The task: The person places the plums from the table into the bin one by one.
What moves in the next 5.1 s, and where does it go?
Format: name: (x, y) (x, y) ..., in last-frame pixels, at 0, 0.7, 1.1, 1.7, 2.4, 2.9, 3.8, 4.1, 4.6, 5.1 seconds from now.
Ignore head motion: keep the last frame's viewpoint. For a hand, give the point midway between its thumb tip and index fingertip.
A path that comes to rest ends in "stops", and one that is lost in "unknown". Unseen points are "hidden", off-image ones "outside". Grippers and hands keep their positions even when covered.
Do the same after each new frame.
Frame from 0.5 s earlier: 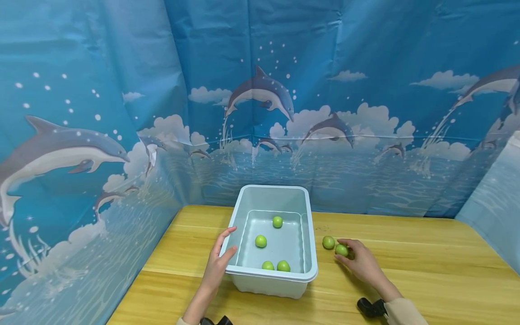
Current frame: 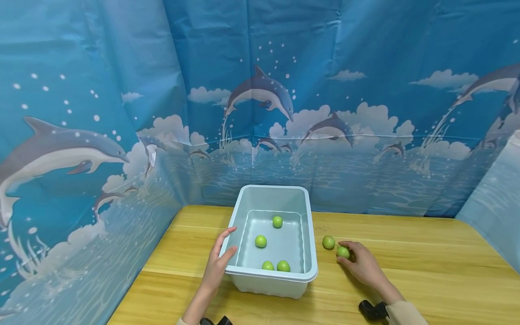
green plum: (343, 253) (344, 257) (344, 257) (344, 254) (342, 250) (342, 248) (339, 246) (339, 247) (337, 247) (334, 247)
right hand: (346, 251) (347, 254) (347, 255) (347, 252) (344, 248) (344, 246) (342, 245) (341, 245) (340, 246) (336, 246)

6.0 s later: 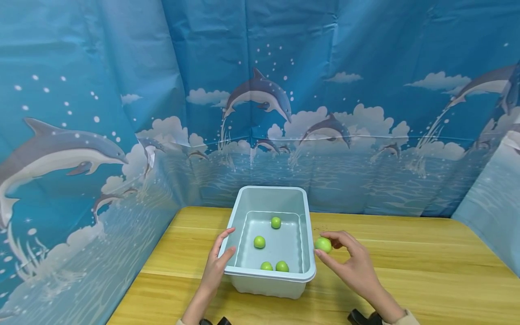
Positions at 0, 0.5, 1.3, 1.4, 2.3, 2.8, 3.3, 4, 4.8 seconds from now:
green plum: (323, 246) (317, 245) (311, 244) (310, 244) (302, 246) (298, 246) (297, 247) (262, 233) (262, 233)
right hand: (326, 244) (321, 244) (315, 244) (314, 244) (305, 246) (302, 246) (301, 247) (314, 240) (330, 232)

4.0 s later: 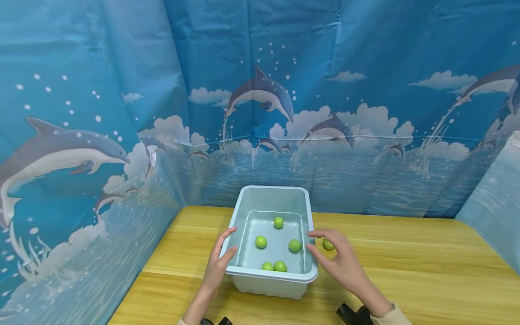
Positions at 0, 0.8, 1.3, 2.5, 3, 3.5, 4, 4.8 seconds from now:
right hand: (316, 241) (332, 233) (332, 234) (333, 240) (334, 244) stops

